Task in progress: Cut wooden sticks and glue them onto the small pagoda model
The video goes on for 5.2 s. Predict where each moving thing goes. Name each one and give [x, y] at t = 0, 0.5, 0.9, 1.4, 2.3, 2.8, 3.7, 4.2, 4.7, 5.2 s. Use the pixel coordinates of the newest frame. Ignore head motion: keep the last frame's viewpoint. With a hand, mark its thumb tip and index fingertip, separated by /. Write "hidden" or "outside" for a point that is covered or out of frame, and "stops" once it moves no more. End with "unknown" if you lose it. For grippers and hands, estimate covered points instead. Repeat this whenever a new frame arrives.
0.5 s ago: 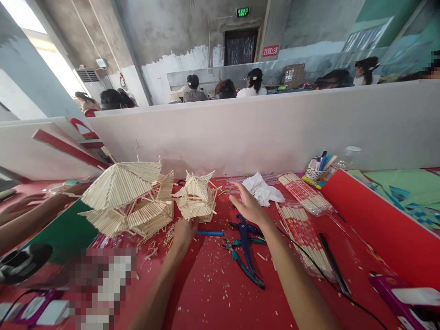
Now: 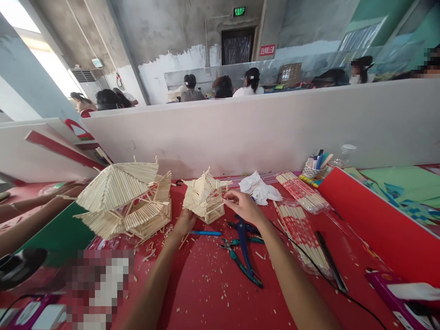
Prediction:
left hand: [196, 213]/[203, 208] [189, 211]/[192, 202] [188, 218]/[197, 203] [189, 221]/[202, 206] [191, 213]/[200, 209] [190, 214]/[200, 209] [198, 220]/[199, 217] [201, 223]/[204, 214] [201, 222]/[204, 215] [199, 216]/[198, 211]
right hand: [224, 200]/[224, 201] [224, 202]/[225, 202] [224, 202]/[226, 202] [224, 202]/[225, 202] [226, 204]/[225, 202] [226, 204]/[226, 202] [221, 205]/[223, 203] [219, 210]/[209, 200] stops

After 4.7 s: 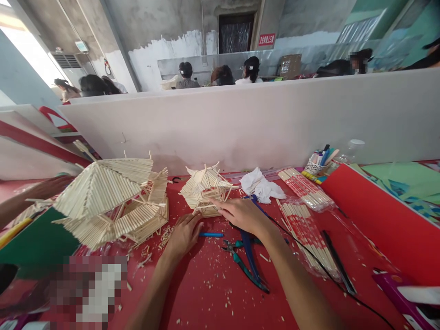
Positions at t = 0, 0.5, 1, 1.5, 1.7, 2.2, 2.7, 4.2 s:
left hand: [200, 224]/[204, 215] [199, 217]/[198, 211] [197, 219]/[199, 212] [225, 257]/[224, 259] [226, 268]/[227, 272] [204, 218]/[206, 222] [204, 220]/[206, 226] [204, 242]/[200, 248]
right hand: [221, 211]/[208, 199] [224, 209]/[212, 198] [225, 208]/[214, 197] [227, 209]/[216, 196] [229, 211]/[216, 195] [226, 230]/[212, 210] [216, 249]/[214, 245] [200, 287]/[197, 292]

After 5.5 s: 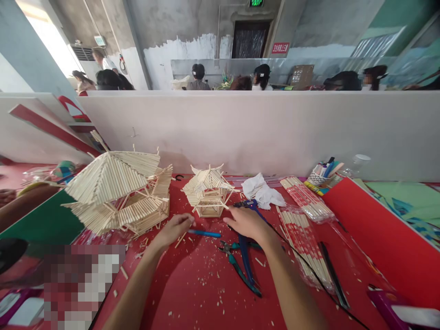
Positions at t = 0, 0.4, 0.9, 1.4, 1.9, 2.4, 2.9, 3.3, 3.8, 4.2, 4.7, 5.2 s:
left hand: [196, 219]/[192, 227] [202, 234]/[208, 225] [190, 221]/[189, 228] [170, 219]/[175, 218] [196, 231]/[201, 230] [209, 241]/[219, 234] [204, 265]/[210, 242] [208, 260]/[212, 238] [219, 285]/[216, 255] [210, 260]/[210, 237] [225, 286]/[228, 261] [225, 272]/[227, 250]
right hand: [226, 218]/[227, 214] [203, 245]/[196, 232] [224, 230]/[221, 236] [224, 226]/[227, 233] [229, 227]/[223, 233] [231, 227]/[226, 230] [239, 225]/[234, 224] [240, 229]/[234, 227] [252, 230]/[245, 226] [252, 234]/[245, 230] [253, 234]/[245, 228] [234, 254]/[228, 236]

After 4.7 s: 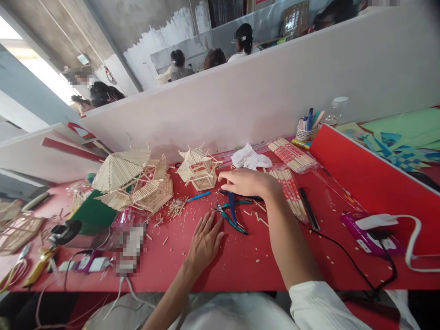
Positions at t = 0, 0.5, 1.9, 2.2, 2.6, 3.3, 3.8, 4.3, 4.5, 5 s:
teal-handled cutters: [228, 213] [230, 214] [235, 207] stops
dark blue pliers: [233, 200] [233, 200] [244, 200] stops
left hand: [220, 233]/[221, 217] [220, 225]/[221, 210] [232, 205]/[232, 193] [222, 208]/[222, 194] [228, 204]/[226, 192] [222, 205]/[220, 195] [216, 194]/[219, 193] [215, 194]/[219, 192] [209, 202]/[215, 199] [216, 207]/[220, 199]
right hand: [224, 188]/[222, 187] [223, 210]/[220, 200] [232, 199]/[230, 193] stops

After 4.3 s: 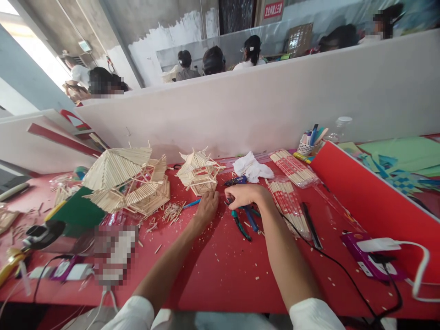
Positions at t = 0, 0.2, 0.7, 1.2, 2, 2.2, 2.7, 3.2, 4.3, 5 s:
left hand: [214, 201]/[218, 199] [208, 209]/[213, 206] [216, 216]/[220, 207] [205, 219]/[204, 204] [211, 214]/[207, 200] [204, 215]/[197, 203] [223, 214]/[219, 201] [222, 213]/[217, 200] [227, 211]/[228, 198] [207, 221]/[201, 209]

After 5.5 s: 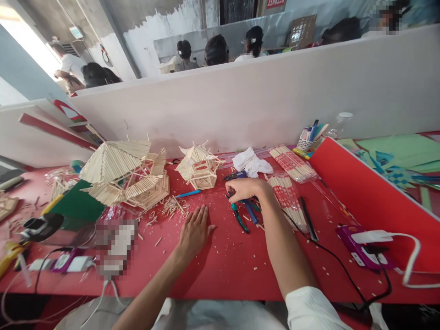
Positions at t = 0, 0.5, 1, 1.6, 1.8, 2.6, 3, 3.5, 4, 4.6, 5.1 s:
left hand: [212, 224]/[209, 207] [220, 220]/[216, 203] [204, 221]/[196, 205] [208, 212]/[201, 197] [201, 209]/[193, 196] [204, 211]/[200, 199] [203, 213]/[195, 200] [217, 222]/[217, 209] [219, 224]/[218, 209] [208, 231]/[203, 214] [206, 227]/[204, 209]

